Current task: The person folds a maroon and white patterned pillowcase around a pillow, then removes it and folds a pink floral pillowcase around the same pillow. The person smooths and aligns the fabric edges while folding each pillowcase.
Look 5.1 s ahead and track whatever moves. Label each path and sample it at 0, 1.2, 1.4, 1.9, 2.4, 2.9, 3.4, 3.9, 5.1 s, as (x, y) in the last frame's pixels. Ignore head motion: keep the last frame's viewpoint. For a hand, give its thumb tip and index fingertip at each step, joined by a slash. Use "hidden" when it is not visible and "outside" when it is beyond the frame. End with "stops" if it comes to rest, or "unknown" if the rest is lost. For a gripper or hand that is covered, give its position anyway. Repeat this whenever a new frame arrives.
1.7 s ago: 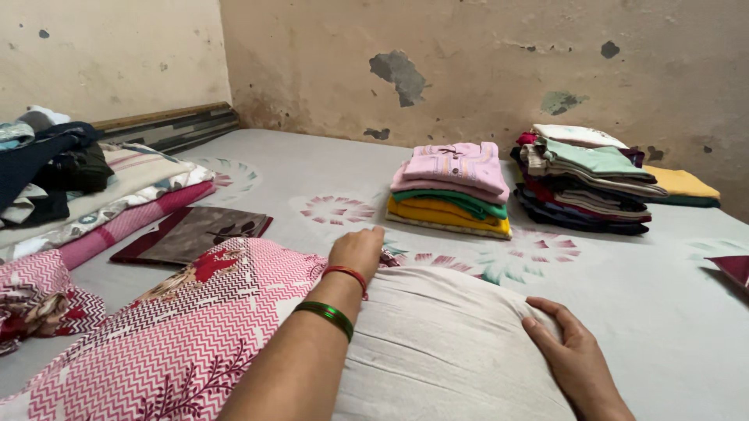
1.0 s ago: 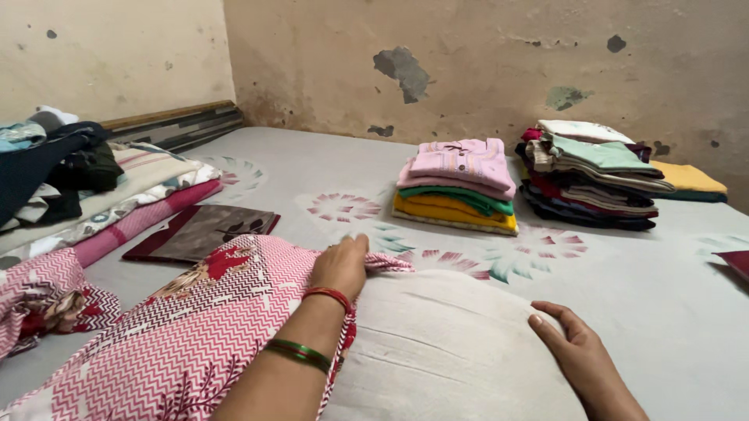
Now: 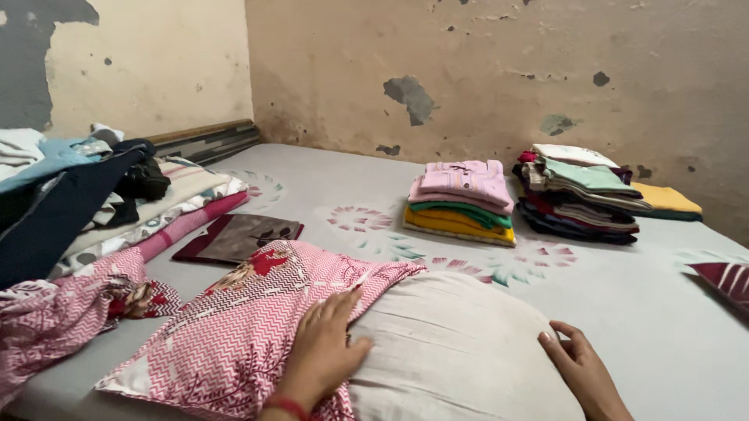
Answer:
white pillow: (396, 341) (392, 350) (398, 348) (406, 342) (402, 338) (397, 345) (402, 349) (406, 345) (414, 336)
pink zigzag floral pillowcase: (252, 330) (262, 328) (267, 326) (266, 323) (261, 321) (250, 308) (246, 317) (251, 306) (260, 298)
left hand: (360, 338)/(355, 287) (321, 412)/(345, 367) (324, 415)/(345, 369) (308, 398)/(335, 350) (317, 388)/(348, 345) (263, 362)/(295, 331) (349, 357)/(360, 325) (377, 309)/(365, 288) (412, 269)/(417, 262)
right hand: (544, 335)/(551, 330) outside/(476, 387) outside/(381, 380) outside/(399, 373) (412, 408)/(385, 352) outside/(380, 373) (420, 349)/(428, 313) (425, 286)/(441, 281) (433, 281)/(437, 288)

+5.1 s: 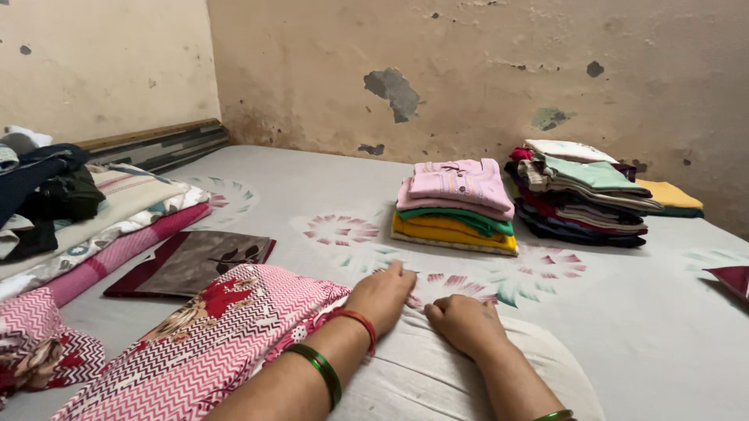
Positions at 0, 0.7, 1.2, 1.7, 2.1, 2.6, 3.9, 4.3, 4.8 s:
white pillow: (410, 380) (412, 367) (400, 370) (411, 396) outside outside (414, 392) (409, 389) (413, 367)
pink zigzag floral pillowcase: (211, 345) (208, 344) (195, 344) (171, 402) (170, 417) (186, 401) (232, 393) (200, 365) (230, 360)
left hand: (404, 295)/(409, 284) (386, 281)/(379, 274) (329, 299)/(329, 278) (313, 407)/(308, 347) outside outside (145, 326)/(142, 324) (46, 267)/(41, 263) (162, 303)/(120, 297)
right hand: (431, 309)/(434, 316) (422, 303)/(438, 307) (400, 328)/(401, 290) (358, 396)/(369, 347) outside/(297, 401) outside/(306, 394) (340, 324)/(353, 302) (342, 320)/(356, 299) (343, 304)/(355, 299)

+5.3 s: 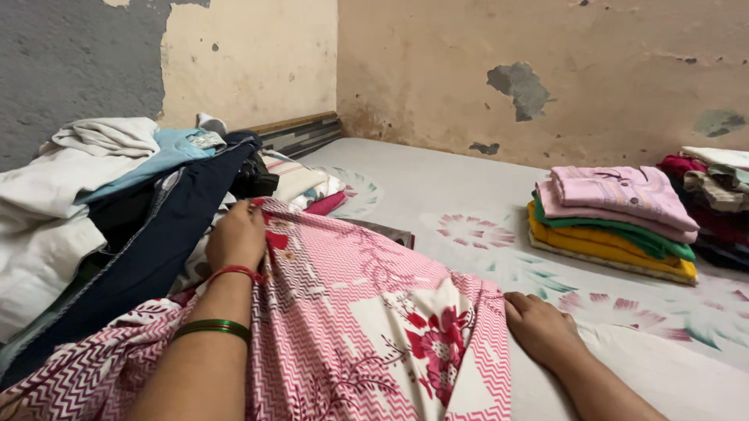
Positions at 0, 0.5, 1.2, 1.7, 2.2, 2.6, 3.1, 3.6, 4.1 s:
white pillow: (585, 386) (577, 386) outside outside outside outside outside stops
pink zigzag floral pillowcase: (369, 327) (377, 344) (368, 361) (371, 359) (359, 349) (358, 352) (364, 351) (363, 343) (352, 332)
left hand: (257, 210)/(248, 212) (273, 243)/(255, 219) outside/(277, 398) outside/(261, 420) (189, 371)/(181, 370) (214, 363)/(211, 354) outside (245, 348)/(254, 359) (211, 300)/(211, 306)
right hand: (504, 303)/(505, 299) (504, 305)/(505, 302) (499, 419)/(497, 363) outside/(501, 389) outside/(498, 387) outside/(501, 390) outside/(507, 390) outside/(503, 387) outside/(501, 387)

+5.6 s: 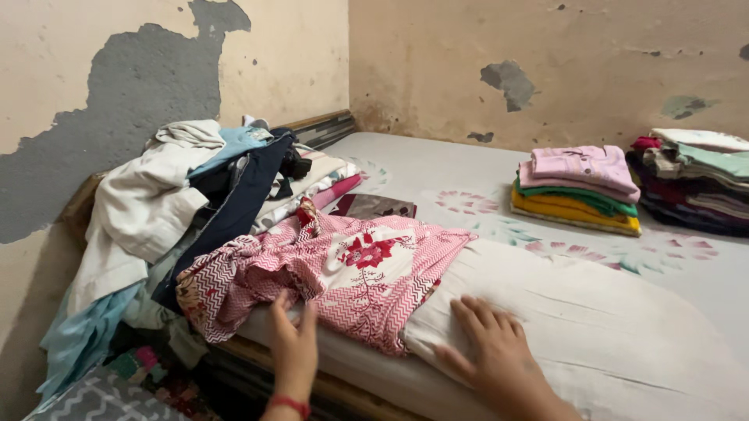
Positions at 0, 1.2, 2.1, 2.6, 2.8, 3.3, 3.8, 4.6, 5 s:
white pillow: (548, 325) (513, 318) (515, 319) (514, 309) (513, 309) (505, 315) (505, 316) (496, 317) (502, 314)
pink zigzag floral pillowcase: (357, 275) (334, 257) (333, 274) (331, 253) (321, 250) (294, 231) (279, 252) (240, 265) (238, 244)
left hand: (313, 303)/(287, 291) (253, 213)/(238, 219) (323, 226)/(315, 222) (267, 175)/(265, 183) (238, 174)/(241, 181) (272, 183)/(261, 165) (296, 244)/(295, 228) (277, 269)/(281, 266) (303, 263)/(312, 246)
right hand: (444, 349)/(458, 298) (430, 315)/(431, 288) (452, 258)/(454, 248) (450, 256)/(456, 247) (449, 255)/(455, 247) (455, 257)/(461, 251) (456, 256)/(462, 251) (454, 257)/(460, 253) (468, 270)/(475, 255)

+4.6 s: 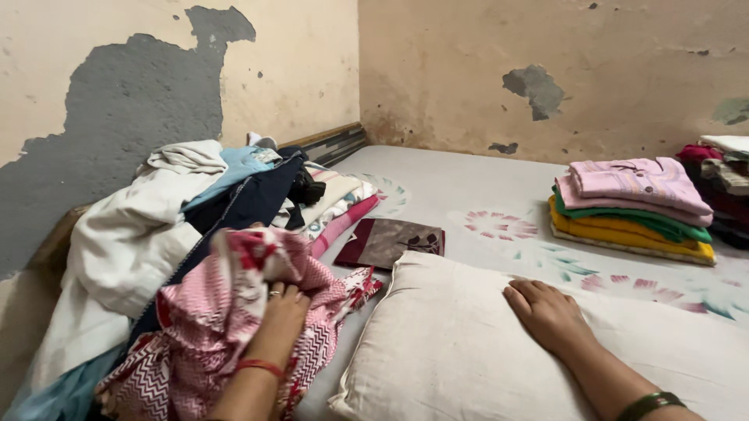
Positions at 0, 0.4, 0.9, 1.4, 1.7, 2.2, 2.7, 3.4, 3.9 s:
white pillow: (568, 368) (579, 368) (594, 365) (640, 376) outside outside outside outside outside
pink zigzag floral pillowcase: (258, 310) (263, 303) (307, 301) stops
left hand: (298, 308)/(302, 303) (336, 310)/(345, 289) (418, 306)/(384, 298) (456, 303)/(427, 300) (581, 328)/(523, 300) (585, 337)/(542, 313) (570, 315)/(560, 297) (561, 295)/(556, 289) (554, 285)/(548, 286)
right hand: (509, 294)/(512, 286) (531, 312)/(534, 292) (627, 350)/(625, 336) outside/(748, 284) outside (697, 355)/(699, 327) (655, 335)/(646, 313) (589, 301)/(579, 298) (588, 303)/(574, 303)

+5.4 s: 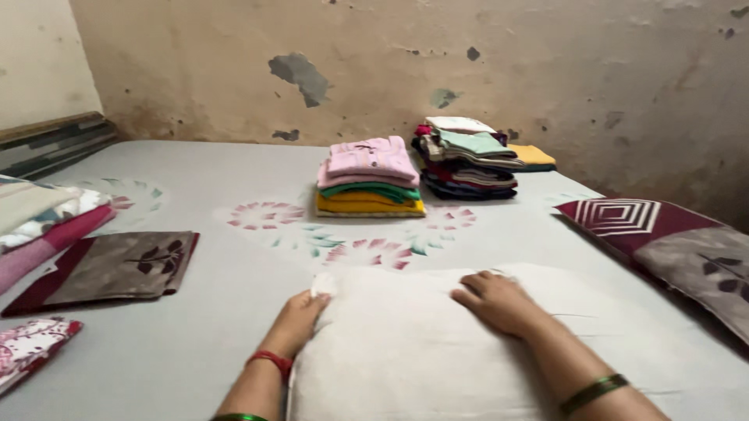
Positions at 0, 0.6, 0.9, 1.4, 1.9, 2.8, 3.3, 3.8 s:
white pillow: (474, 357) (500, 354) (640, 345) (626, 372) (619, 362) (561, 333) (587, 345) (600, 353)
left hand: (327, 298)/(334, 304) (346, 300)/(345, 297) (409, 303)/(413, 303) (402, 297)/(408, 306) (392, 290)/(399, 296) (358, 279)/(358, 276) (439, 308)/(432, 291) (435, 322)/(429, 298)
right hand: (455, 294)/(463, 283) (537, 235)/(535, 238) (571, 246)/(571, 246) (563, 289)/(573, 288) (507, 293)/(509, 276) (436, 278)/(436, 275) (458, 308)/(461, 298) (594, 340)/(593, 317)

